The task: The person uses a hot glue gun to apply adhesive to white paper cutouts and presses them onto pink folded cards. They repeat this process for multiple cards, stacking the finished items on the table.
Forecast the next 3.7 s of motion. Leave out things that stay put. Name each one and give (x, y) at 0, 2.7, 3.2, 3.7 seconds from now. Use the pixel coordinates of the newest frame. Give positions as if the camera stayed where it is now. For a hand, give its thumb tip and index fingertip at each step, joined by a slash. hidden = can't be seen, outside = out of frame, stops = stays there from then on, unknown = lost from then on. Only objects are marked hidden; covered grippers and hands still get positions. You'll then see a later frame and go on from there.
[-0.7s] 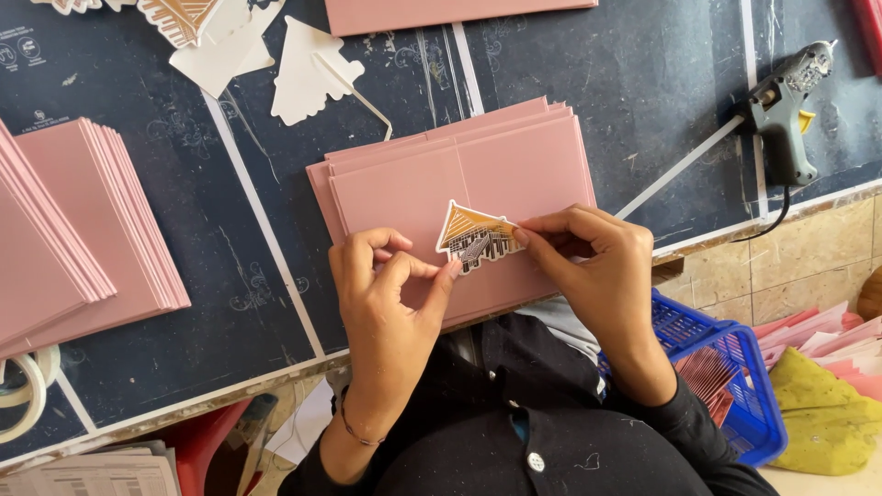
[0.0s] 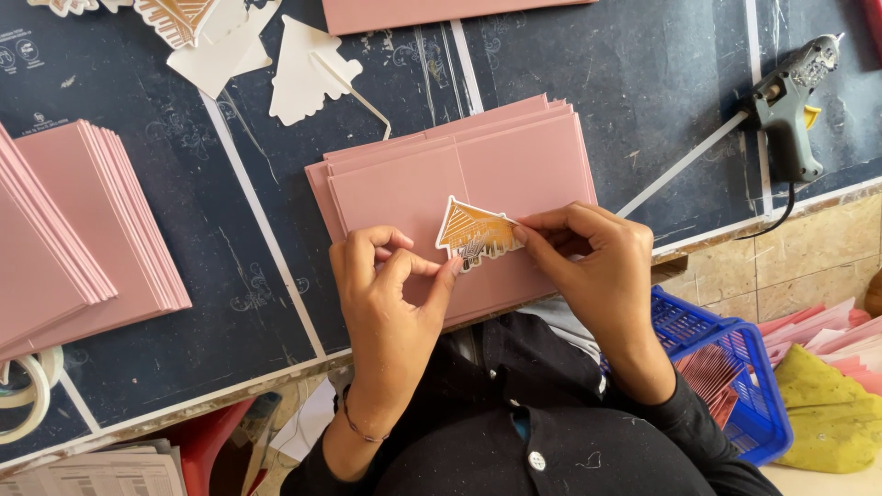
hot glue gun: (788, 109) (808, 98) (861, 111) (861, 111)
pink folded card: (455, 11) hidden hidden outside
right hand: (521, 230)/(529, 219) (771, 130)/(813, 107) (459, 327)/(449, 245) (509, 349)/(504, 343)

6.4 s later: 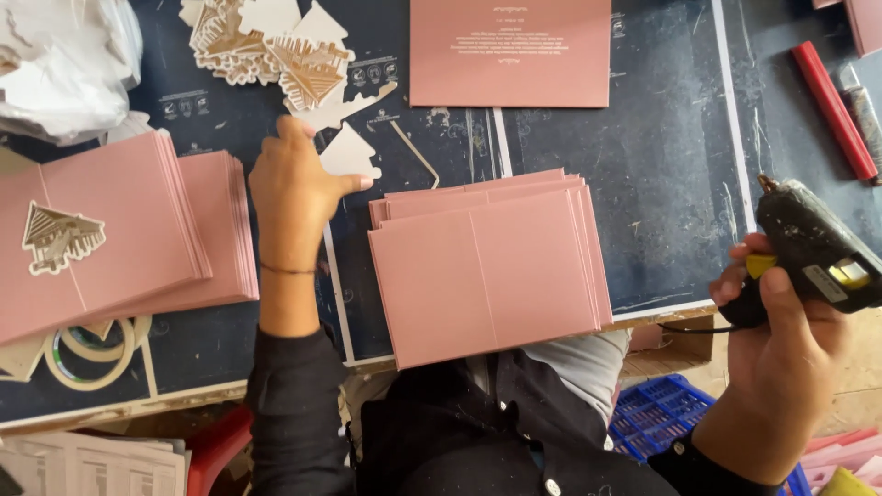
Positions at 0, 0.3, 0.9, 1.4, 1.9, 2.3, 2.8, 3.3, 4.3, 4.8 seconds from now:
hot glue gun: (808, 256) (791, 270) (707, 242) (667, 245) (697, 252) (720, 243) (700, 246) (679, 279) (631, 284) (614, 302)
gold and white house cutout: (350, 156) (437, 189) (576, 235) (564, 229) (571, 254) (600, 265) (578, 242) (556, 241) (530, 247) (520, 225)
gold and white house cutout: hidden (424, 184) (429, 208) (351, 131) stops
left hand: (371, 186)/(307, 137) (433, 197)/(442, 154) (429, 213)/(427, 188) (586, 290)/(562, 240) (541, 252)/(529, 225) (576, 289)/(557, 268) (598, 284)/(524, 241) (533, 260)/(532, 256) (513, 260)/(506, 244) (494, 245)/(488, 234)
right hand: (773, 272)/(759, 244) (715, 285)/(720, 277) (607, 265)/(643, 262) (583, 267)/(612, 260) (600, 268)/(634, 255) (633, 260)/(644, 244) (594, 258)/(630, 247) (623, 279)/(608, 264) (577, 285)/(599, 293) (561, 301)/(602, 320)

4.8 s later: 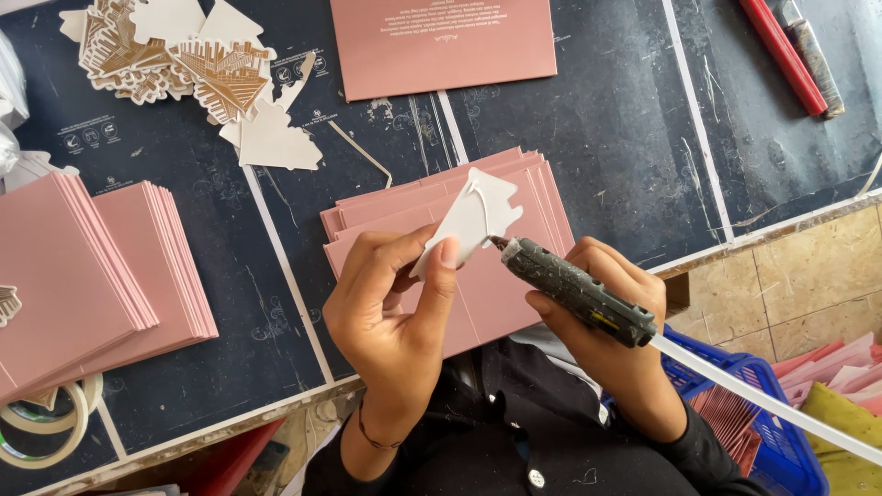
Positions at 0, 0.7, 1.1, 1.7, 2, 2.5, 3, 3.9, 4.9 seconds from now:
hot glue gun: (579, 292) (603, 276) (586, 299) (678, 227) (759, 152) (740, 155) stops
gold and white house cutout: (471, 220) (477, 235) (462, 227) (458, 217) (443, 209) (434, 211) (470, 229) (457, 283) (455, 283)
left hand: (446, 248)/(438, 237) (454, 260)/(446, 247) (435, 253)/(425, 240) (429, 243)/(419, 233) (413, 238)/(409, 221) (430, 239)/(417, 238) (412, 269)/(408, 262) (439, 308)/(425, 318) (439, 308)/(425, 320)
right hand: (528, 292)/(573, 304) (546, 274)/(584, 287) (535, 300)/(578, 310) (631, 231)/(643, 220) (741, 197)/(782, 170) (511, 259)/(531, 217) (517, 238)/(523, 248) (493, 273)/(501, 272) (494, 277)/(508, 282)

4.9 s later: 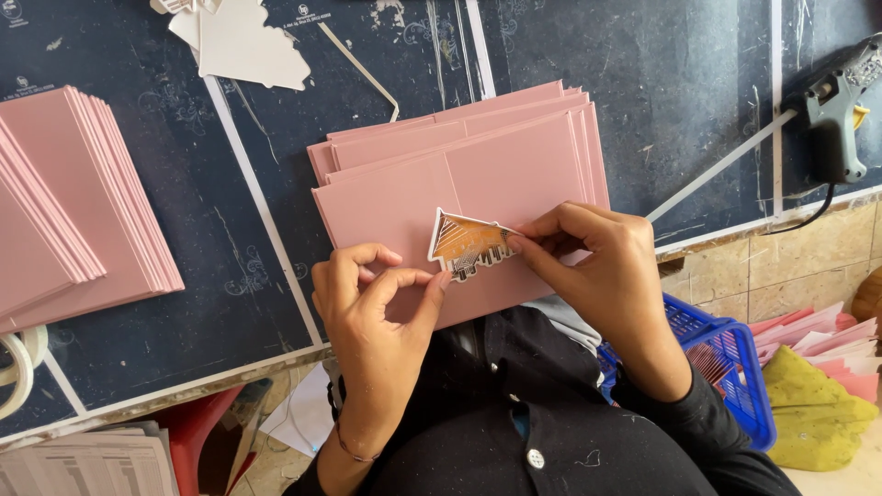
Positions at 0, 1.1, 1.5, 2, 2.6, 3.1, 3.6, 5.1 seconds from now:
left hand: (449, 270)/(432, 283) (449, 266)/(430, 289) (447, 268)/(409, 292) (441, 263)/(447, 233) (445, 265)/(447, 237) (591, 245)/(582, 118) (600, 227)/(560, 57) outside
right hand: (514, 238)/(530, 245) (514, 239)/(529, 246) (512, 235)/(505, 232) (512, 234)/(498, 232) (511, 232)/(497, 230) (594, 197)/(593, 168) (663, 186)/(667, 169) (575, 212)/(571, 189)

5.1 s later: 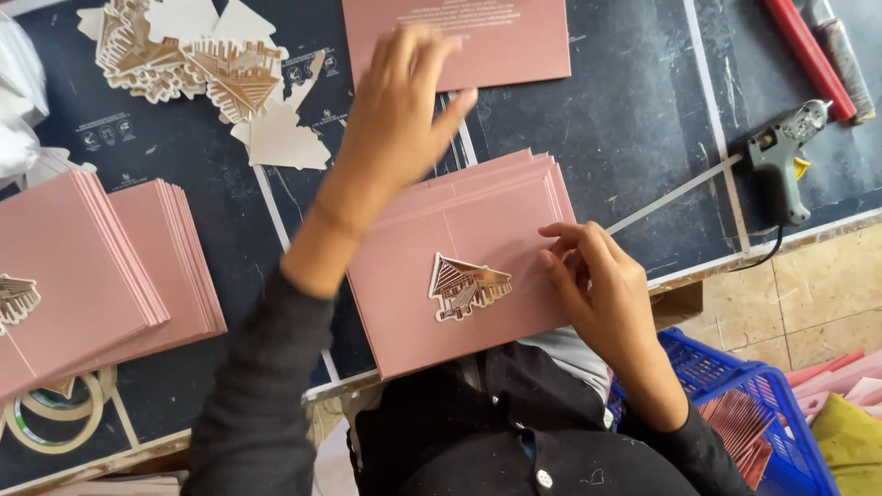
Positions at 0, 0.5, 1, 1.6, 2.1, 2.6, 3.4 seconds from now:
hot glue gun: (781, 157) (781, 157) (781, 157) (782, 156) (821, 166) (788, 194) (698, 271)
gold and white house cutout: (285, 141) (285, 141) (285, 141) (285, 141) (283, 144) (356, 220) (571, 265)
pink folded card: (475, 34) (451, 42) (402, 55) (483, 273) (478, 279) stops
left hand: (472, 90)/(452, 47) outside (398, 36)/outside (516, 385)/(472, 326) (286, 167)/(286, 109) (321, 219)/(371, 178) (526, 297)/(516, 283)
right hand: (549, 255)/(544, 237) (666, 215)/(665, 200) (753, 183)/(751, 176) (761, 190)/(810, 162) (798, 190)/(816, 186) unknown

